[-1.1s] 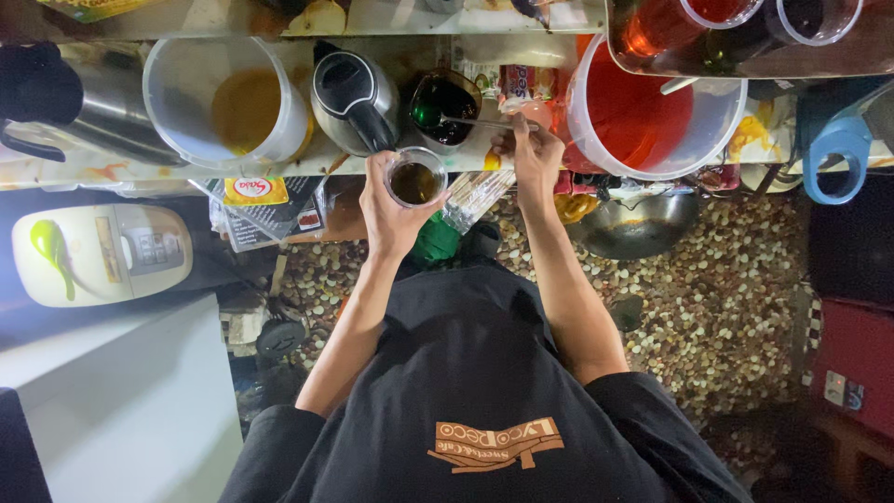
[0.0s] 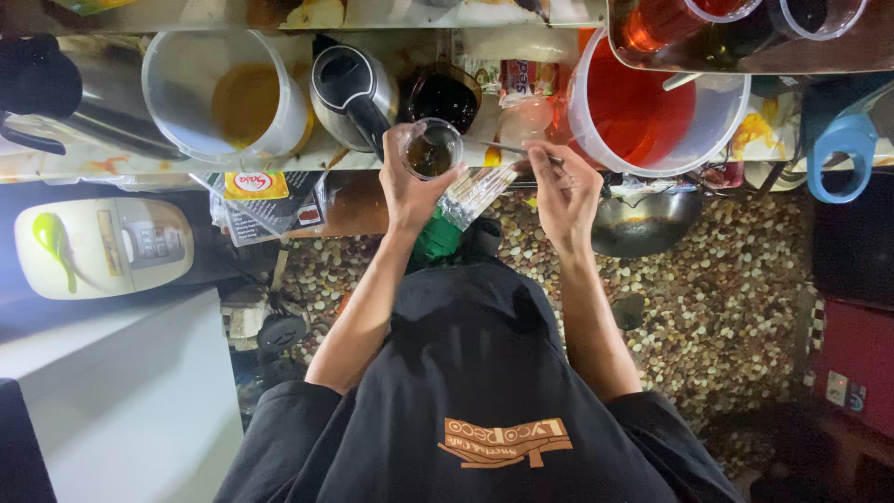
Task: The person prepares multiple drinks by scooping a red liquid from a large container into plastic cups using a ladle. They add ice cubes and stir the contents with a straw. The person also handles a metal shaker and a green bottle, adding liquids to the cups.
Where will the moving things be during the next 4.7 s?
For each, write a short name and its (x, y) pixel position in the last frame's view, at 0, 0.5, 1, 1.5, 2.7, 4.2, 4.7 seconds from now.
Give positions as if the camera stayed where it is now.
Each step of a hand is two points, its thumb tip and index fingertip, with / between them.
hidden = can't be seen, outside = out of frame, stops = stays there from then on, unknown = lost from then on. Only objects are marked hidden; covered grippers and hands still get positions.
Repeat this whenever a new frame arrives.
clear plastic cup with dark drink: (432, 149) (426, 167) (423, 166) (428, 155) (424, 162) (416, 168) (387, 184)
long metal spoon: (500, 145) (485, 112) (481, 118) (489, 157) (490, 117) (466, 165) (390, 166)
left hand: (463, 166)/(416, 128) (459, 181)/(409, 144) (457, 178)/(407, 144) (456, 171)/(411, 136) (456, 176)/(408, 141) (453, 179)/(392, 149) (428, 192)/(364, 162)
right hand: (536, 153)/(529, 144) (520, 119)/(512, 127) (525, 118)/(510, 121) (530, 163)/(523, 155) (540, 125)/(525, 122) (514, 148)/(503, 146) (389, 171)/(382, 163)

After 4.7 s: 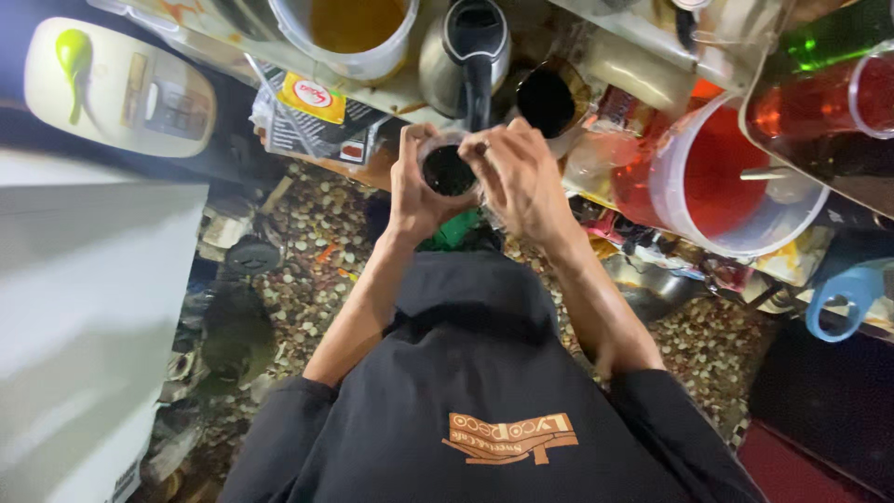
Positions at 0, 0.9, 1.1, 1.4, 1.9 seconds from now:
clear plastic cup with dark drink: (448, 166) (408, 140) (405, 140) (401, 136) (401, 132)
long metal spoon: (471, 154) (422, 119) (423, 116) (411, 115) (420, 119)
left hand: (483, 191)/(436, 136) (439, 163)/(392, 99) (437, 162)/(385, 97) (436, 159)/(388, 95) (435, 155)/(385, 88)
right hand: (466, 158)/(466, 148) (418, 121)/(416, 111) (417, 120)/(416, 114) (410, 116)/(408, 106) (414, 126)/(413, 112)

